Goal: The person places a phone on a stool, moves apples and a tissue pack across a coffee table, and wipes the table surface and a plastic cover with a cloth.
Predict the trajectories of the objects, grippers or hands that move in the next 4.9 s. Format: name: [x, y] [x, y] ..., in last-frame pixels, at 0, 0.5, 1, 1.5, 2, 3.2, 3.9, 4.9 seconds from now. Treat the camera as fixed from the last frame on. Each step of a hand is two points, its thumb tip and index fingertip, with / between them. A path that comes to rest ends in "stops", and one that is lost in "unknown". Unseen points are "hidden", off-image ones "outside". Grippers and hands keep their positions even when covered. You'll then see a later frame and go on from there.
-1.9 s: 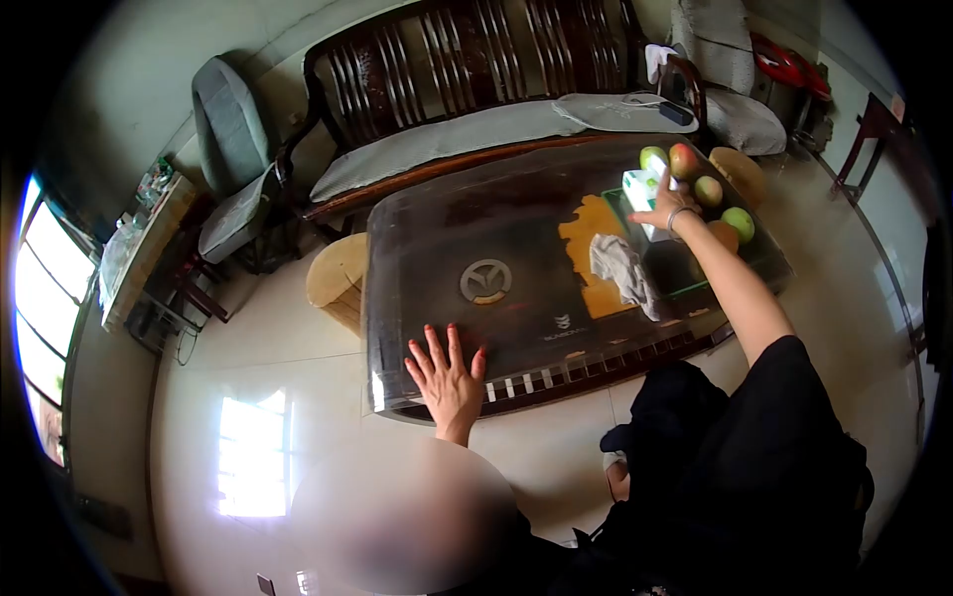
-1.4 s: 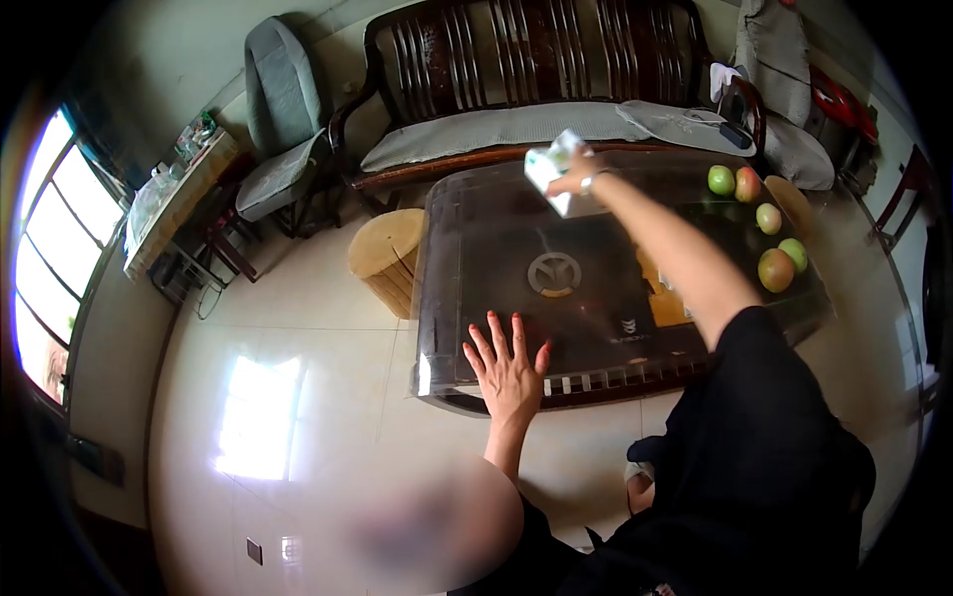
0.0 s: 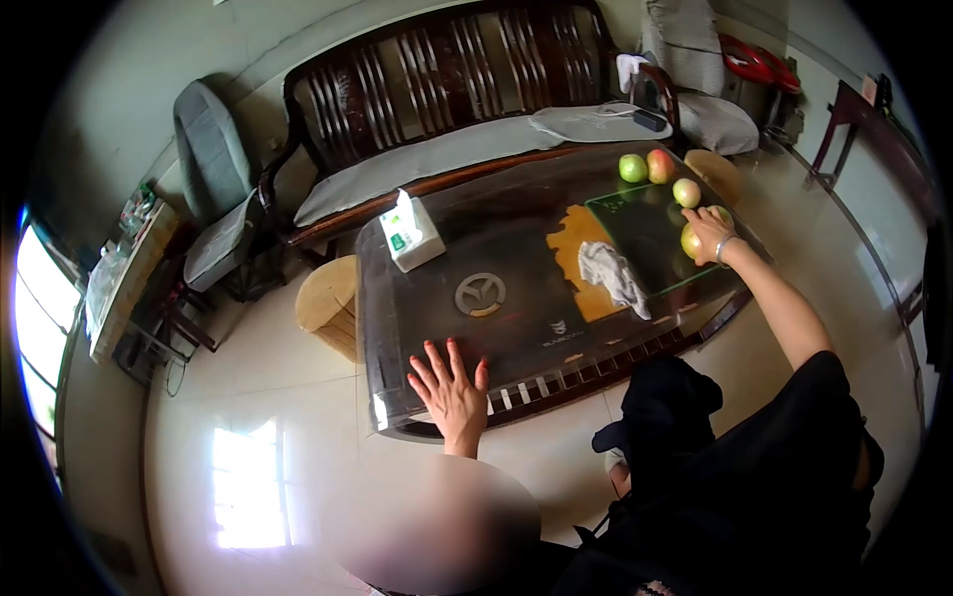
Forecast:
white and green tissue pack: [411, 234] [411, 234] [411, 234] [401, 229] [414, 217] [420, 212] stops
large yellow-red apple: [695, 241] [448, 277] [422, 290] [411, 276] stops
large green apple: [721, 219] [721, 219] [721, 219] [721, 219] [721, 219] [519, 223] hidden [477, 242]
right hand: [701, 262]/[685, 209] [467, 299]/[438, 259] [403, 300]/[398, 246] [390, 257]/[409, 191] [438, 236]/[410, 178] [519, 246]/[516, 203] [428, 297]/[390, 256] [490, 220]/[487, 172]

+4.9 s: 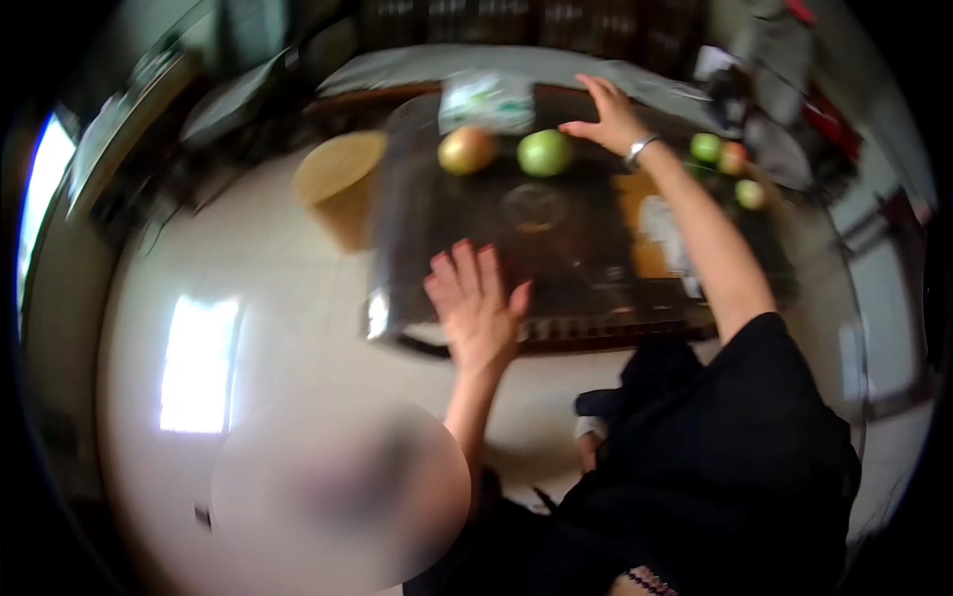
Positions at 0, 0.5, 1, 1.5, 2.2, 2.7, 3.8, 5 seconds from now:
large green apple: [545, 152] [545, 152] [545, 152] [545, 152] [522, 135] [518, 140] stops
small pale yellow apple: [750, 194] [747, 191] [568, 96] [565, 121] [562, 150] stops
green apple: [706, 148] [706, 148] [706, 148] [706, 148] [706, 148] [706, 148] [706, 148] [514, 198]
right hand: [570, 133]/[584, 85] [732, 193]/[750, 177] [573, 116]/[574, 76] [600, 130]/[577, 111] [539, 145]/[519, 113] [531, 148]/[513, 109] [629, 126]/[652, 99] [523, 216]/[535, 165]

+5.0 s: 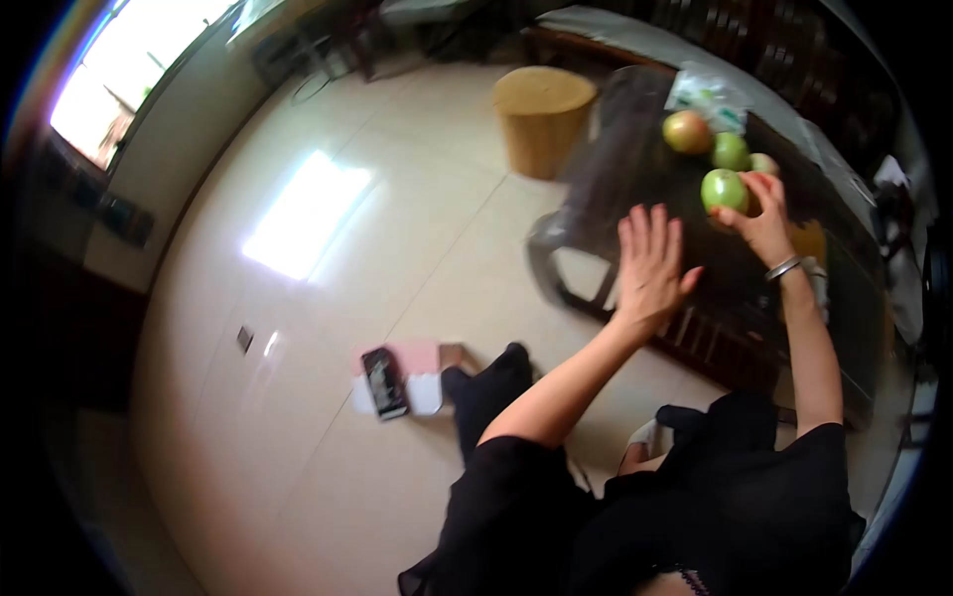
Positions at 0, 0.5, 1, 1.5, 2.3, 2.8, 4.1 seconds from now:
green apple: [724, 192] [675, 171] stops
light grey cloth: [816, 286] [816, 286] [816, 286] [816, 286] [816, 286] hidden [848, 323]
right hand: [721, 212]/[744, 176] [664, 182]/[692, 155] [671, 184]/[694, 149] [674, 185]/[700, 149] [713, 210]/[735, 165] [739, 201]/[756, 164] [841, 334]/[846, 316]

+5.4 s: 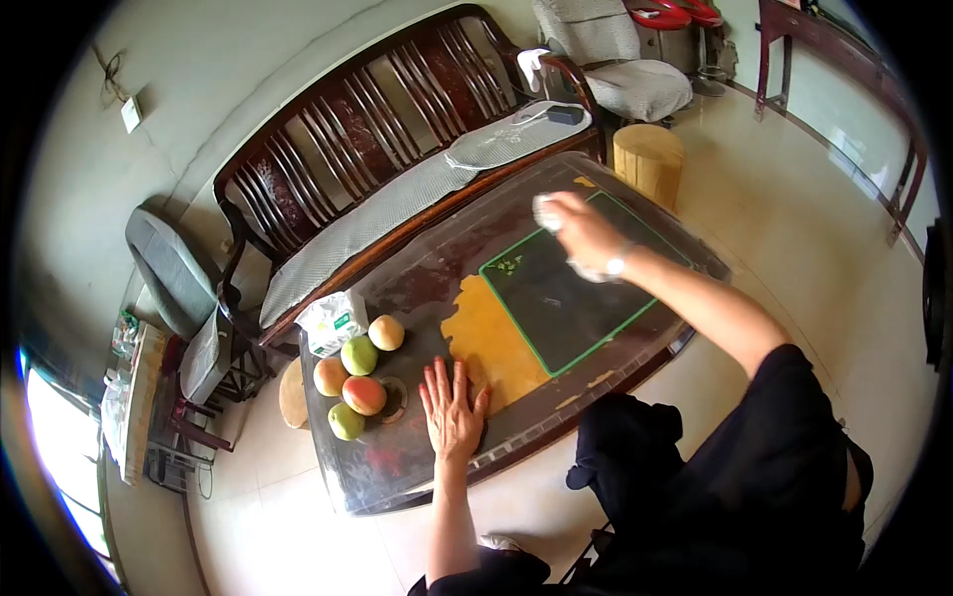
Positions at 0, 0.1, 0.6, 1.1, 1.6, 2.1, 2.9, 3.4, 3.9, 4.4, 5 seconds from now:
light grey cloth: [554, 219] [478, 224] [449, 221] [559, 158] [581, 165] [722, 255] [532, 347] [486, 286] [532, 187] [520, 371] [736, 291]
right hand: [556, 212]/[549, 213] [476, 222]/[475, 225] [452, 234]/[449, 220] [554, 161]/[561, 154] [578, 164]/[585, 166] [709, 244]/[709, 248] [549, 344]/[524, 335] [510, 306]/[497, 300] [524, 204]/[523, 190] [550, 388]/[527, 380] [731, 259]/[727, 278]

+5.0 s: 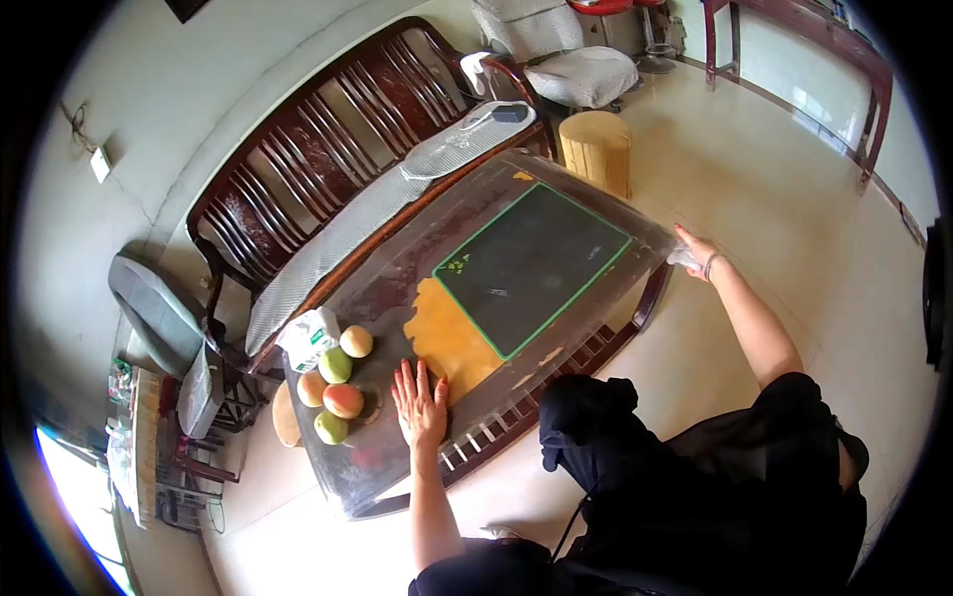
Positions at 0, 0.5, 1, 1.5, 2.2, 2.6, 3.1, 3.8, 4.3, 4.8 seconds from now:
light grey cloth: [685, 258] [570, 253] [486, 417] [409, 257] [381, 265] [417, 333] [484, 400] [469, 362] [531, 319] [505, 314]
clear plastic table cover: [454, 316] [446, 312] [439, 336] [435, 342] [431, 345] [429, 347] [429, 352] [429, 359] [428, 358] [419, 363]
left hand: [443, 381]/[418, 361] [433, 381]/[413, 361] [447, 375]/[417, 354] [467, 373]/[434, 354] unknown
right hand: [675, 228]/[674, 247] [547, 253]/[551, 244] [494, 425]/[490, 416] [408, 255]/[397, 249] [390, 275]/[379, 273] [446, 341]/[420, 342] [515, 410]/[485, 413] [500, 382]/[473, 375] [543, 332]/[528, 321] [532, 330]/[502, 315]

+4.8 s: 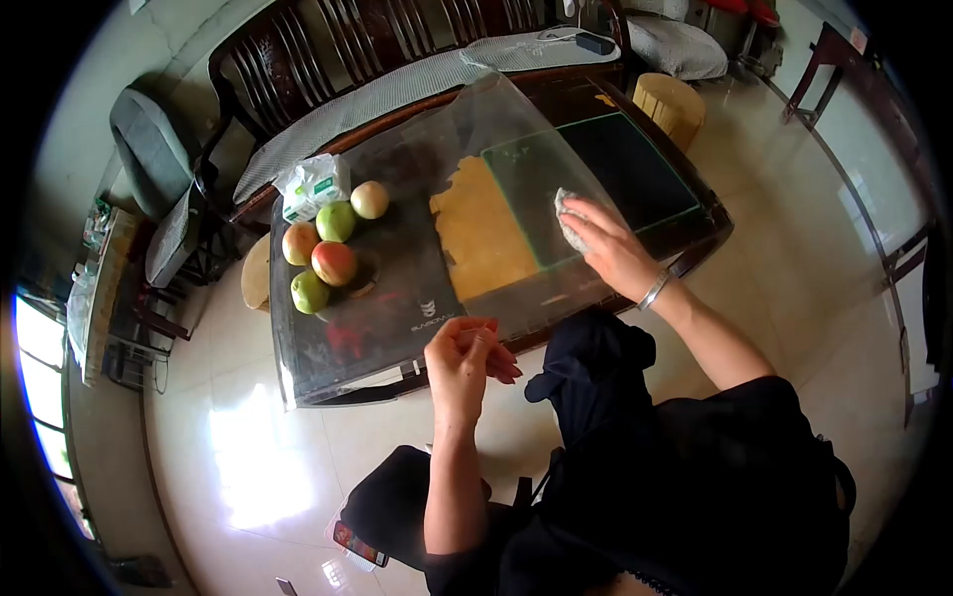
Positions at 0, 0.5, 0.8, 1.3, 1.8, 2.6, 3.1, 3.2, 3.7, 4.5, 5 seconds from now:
light grey cloth: [569, 218] [505, 267] [521, 266] [525, 229] [525, 270] [514, 228] stops
left hand: [483, 328]/[491, 326] [446, 322]/[427, 316] [526, 274]/[487, 239] [546, 296]/[483, 242] [550, 301]/[480, 244] [538, 321]/[482, 275] unknown
right hand: [590, 246]/[568, 217] [529, 305]/[508, 282] [546, 301]/[533, 288] [535, 236]/[524, 225] [531, 262]/[524, 259] [527, 262]/[519, 219] stops

